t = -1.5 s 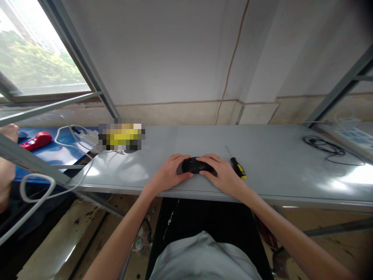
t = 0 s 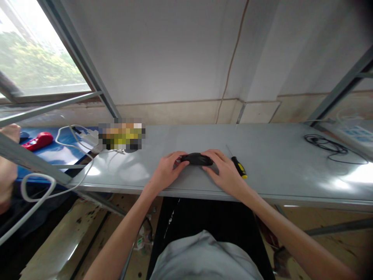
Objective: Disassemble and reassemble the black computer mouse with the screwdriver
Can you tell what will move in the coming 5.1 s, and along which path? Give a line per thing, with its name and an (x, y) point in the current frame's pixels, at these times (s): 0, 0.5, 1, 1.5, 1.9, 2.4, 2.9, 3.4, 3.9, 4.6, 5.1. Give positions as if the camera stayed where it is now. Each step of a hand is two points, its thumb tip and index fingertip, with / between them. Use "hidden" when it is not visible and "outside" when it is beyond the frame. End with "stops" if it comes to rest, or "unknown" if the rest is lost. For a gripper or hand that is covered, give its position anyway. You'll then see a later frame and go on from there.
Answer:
black computer mouse: (196, 159) (197, 161) (197, 163) (207, 160) (207, 160) (209, 163) (209, 163) stops
black and yellow screwdriver: (237, 165) (237, 165) (237, 165) (237, 164) (235, 159) (242, 142) (243, 147) (248, 140) (239, 144) stops
tiny black screw: hidden hidden hidden (227, 165) (227, 165) (227, 165) (227, 165) (217, 153) (210, 155) stops
left hand: (187, 161)/(189, 156) (190, 165)/(191, 153) (202, 174)/(198, 154) (213, 168)/(209, 154) (215, 165)/(208, 153) (215, 170)/(212, 155) (214, 170)/(210, 156) (214, 167)/(210, 155) (207, 158)/(207, 155) stops
right hand: (206, 165)/(201, 156) (207, 162)/(204, 157) (211, 158)/(206, 154) (235, 166)/(236, 162) (240, 161)/(236, 161) (241, 143)/(240, 137) (238, 144)/(237, 137) (247, 138)/(249, 129) (239, 143)/(239, 135) (237, 142)/(237, 133) (239, 140)/(239, 132)

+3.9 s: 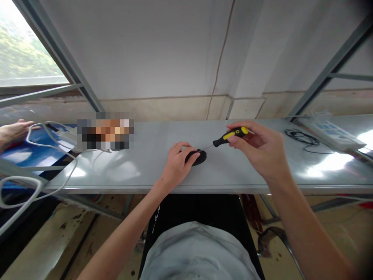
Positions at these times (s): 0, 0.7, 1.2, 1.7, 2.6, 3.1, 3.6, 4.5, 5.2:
black and yellow screwdriver: (226, 138) (224, 138) (226, 137) (223, 138) (224, 137) (223, 141) (220, 143) stops
left hand: (197, 154)/(197, 150) (194, 153)/(196, 152) (195, 153)/(196, 151) (195, 153)/(197, 153) (197, 155)/(197, 148) (201, 164)/(198, 150) stops
right hand: (227, 137)/(227, 129) (225, 136)/(225, 128) (227, 134)/(227, 127) (225, 136)/(224, 127) (225, 138)/(226, 126) (222, 142)/(221, 129) (218, 144)/(216, 133) (215, 148)/(213, 136) (216, 145)/(215, 133)

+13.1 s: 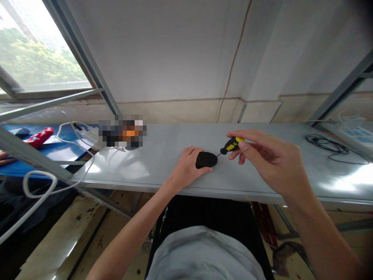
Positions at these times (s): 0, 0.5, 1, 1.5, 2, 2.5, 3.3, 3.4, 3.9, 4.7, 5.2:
left hand: (211, 169)/(206, 153) (203, 171)/(201, 153) (201, 169)/(195, 152) (200, 169)/(203, 150) stops
right hand: (238, 145)/(227, 136) (235, 145)/(228, 137) (234, 146)/(226, 140) (236, 147)/(228, 136) (234, 150)/(228, 140) (238, 150)/(228, 141) (235, 151)/(229, 144) (238, 150)/(230, 144) (236, 150)/(227, 144) stops

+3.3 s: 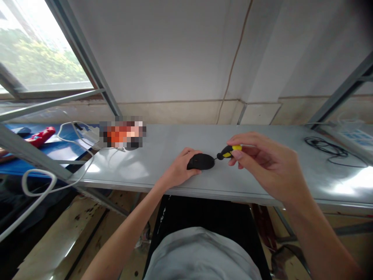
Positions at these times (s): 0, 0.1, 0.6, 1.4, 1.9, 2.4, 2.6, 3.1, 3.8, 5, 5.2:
right hand: (232, 153)/(226, 146) (235, 151)/(227, 146) (233, 151)/(224, 145) (233, 152)/(222, 145) (231, 152)/(223, 146) (234, 150)/(221, 141) stops

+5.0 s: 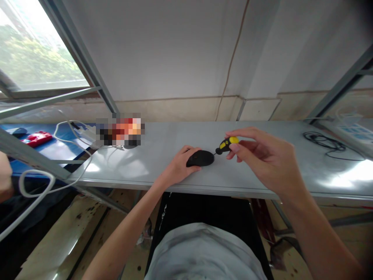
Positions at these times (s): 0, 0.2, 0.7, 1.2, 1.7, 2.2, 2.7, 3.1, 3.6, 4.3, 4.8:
right hand: (230, 146)/(225, 137) (228, 147)/(223, 137) (232, 146)/(223, 138) (230, 147)/(224, 137) (228, 148)/(224, 137) (231, 146)/(224, 139) (228, 148)/(224, 139) (233, 147)/(224, 138) (230, 147)/(226, 140) (226, 150)/(231, 142) (227, 150)/(227, 139)

